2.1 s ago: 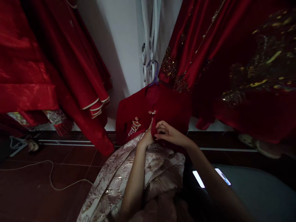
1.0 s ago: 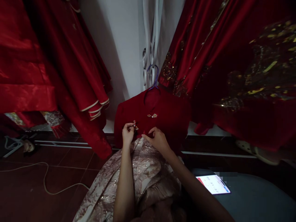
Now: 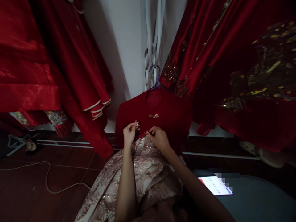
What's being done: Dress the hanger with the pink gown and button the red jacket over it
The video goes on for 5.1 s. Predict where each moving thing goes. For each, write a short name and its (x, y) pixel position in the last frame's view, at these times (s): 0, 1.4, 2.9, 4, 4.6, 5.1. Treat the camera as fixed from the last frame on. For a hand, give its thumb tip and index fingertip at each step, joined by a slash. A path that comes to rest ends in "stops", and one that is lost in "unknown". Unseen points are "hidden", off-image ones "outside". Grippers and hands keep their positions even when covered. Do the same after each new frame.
left hand: (136, 126)/(138, 124) (136, 127)/(136, 126) (138, 137)/(137, 135) (139, 137)/(137, 132) (148, 137)/(145, 134) (147, 136)/(143, 131)
right hand: (148, 132)/(150, 132) (145, 126)/(143, 126) (151, 143)/(152, 138) (154, 143)/(155, 142) (155, 134)/(156, 134) (150, 133)/(150, 132)

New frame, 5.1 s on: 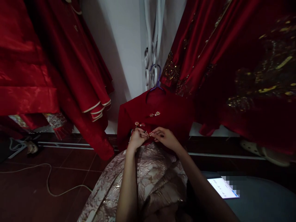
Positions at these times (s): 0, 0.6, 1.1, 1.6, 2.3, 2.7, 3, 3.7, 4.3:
left hand: (149, 138)/(144, 132) (147, 138)/(146, 137) (148, 140)/(148, 138) (148, 139)/(148, 138) (144, 141)/(145, 138) (147, 141)/(146, 138) (150, 140)/(146, 138) (152, 138)/(150, 138) (138, 127)/(139, 126)
right hand: (151, 135)/(152, 134) (152, 135)/(152, 135) (151, 136)/(151, 135) (151, 136)/(150, 135) (153, 135)/(152, 133) (158, 130)/(157, 130) (154, 137)/(153, 135) (153, 142)/(152, 137) (156, 149)/(153, 144)

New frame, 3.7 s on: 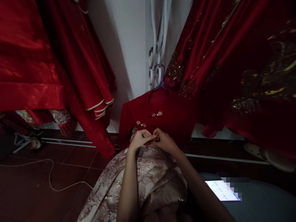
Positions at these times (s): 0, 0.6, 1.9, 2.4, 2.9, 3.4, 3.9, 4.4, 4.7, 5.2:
red jacket with jeweled clasps: (157, 118) (157, 118) (163, 119) (163, 118) (168, 120) (164, 108) (129, 138) (137, 134) stops
pink brocade gown: (146, 180) (146, 180) (146, 180) (146, 180) (146, 180) (146, 180) (150, 169) (151, 167) (150, 168) (153, 170)
left hand: (154, 137)/(152, 137) (141, 126)/(142, 125) (161, 116)/(158, 114) (159, 114)/(159, 114) (141, 110)/(141, 100) (126, 105)/(125, 99) (128, 129)/(127, 117) (135, 103)/(137, 105) (127, 112)/(127, 117) (164, 124)/(161, 125)
right hand: (155, 142)/(154, 136) (158, 149)/(155, 143) (165, 153)/(161, 146) (162, 149)/(159, 144) (165, 103)/(171, 102) (181, 101)/(185, 105) (194, 107)/(192, 108) (193, 102)/(191, 102) (202, 115)/(202, 115) (186, 117)/(185, 119)

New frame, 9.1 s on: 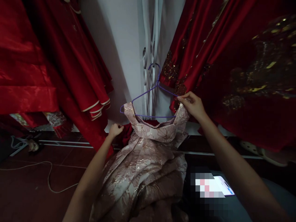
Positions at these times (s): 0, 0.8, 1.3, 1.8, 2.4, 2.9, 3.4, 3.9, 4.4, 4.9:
red jacket with jeweled clasps: (124, 135) (133, 121) (130, 117) (131, 119) (134, 119) (130, 117) (131, 118) (144, 110) (152, 112) (152, 113)
left hand: (124, 128)/(123, 130) (143, 93)/(142, 96) (137, 96)/(136, 100) (136, 98)/(136, 99) (137, 100)/(138, 103) (135, 100)/(134, 104) (135, 100)/(135, 104) (134, 102)/(134, 104) (135, 105)/(134, 104) (138, 106)/(136, 105)
right hand: (179, 98)/(182, 100) (174, 98)/(174, 106) (153, 116)/(152, 118) unknown

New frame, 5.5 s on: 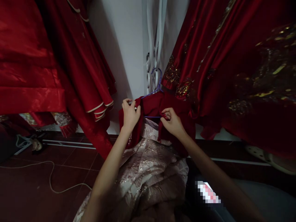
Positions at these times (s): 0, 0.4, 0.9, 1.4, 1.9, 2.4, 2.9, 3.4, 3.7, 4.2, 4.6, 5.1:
red jacket with jeweled clasps: (156, 111) (157, 119) (157, 119) (157, 119) (157, 118) (157, 118) (157, 119) (157, 118) (158, 118) (157, 119) (157, 119) (158, 121)
left hand: (138, 106)/(137, 105) (156, 110)/(156, 111) (153, 123)/(148, 121) (154, 124)/(153, 124) (154, 124)/(156, 122) (156, 126)/(156, 123) (156, 126)/(157, 124) (157, 127)/(158, 124) (157, 126)/(159, 125) (157, 127)/(159, 121) (155, 131)/(154, 122) (160, 132)/(162, 128)
right hand: (162, 118)/(163, 114) (157, 124)/(157, 119) (159, 126)/(159, 120) (160, 122)/(158, 119) (161, 123)/(159, 119) (161, 123)/(157, 118) (159, 124)/(158, 119) (160, 124)/(158, 118) (159, 124)/(157, 117) (161, 134)/(165, 122) (181, 136)/(178, 131) (193, 138)/(188, 129)

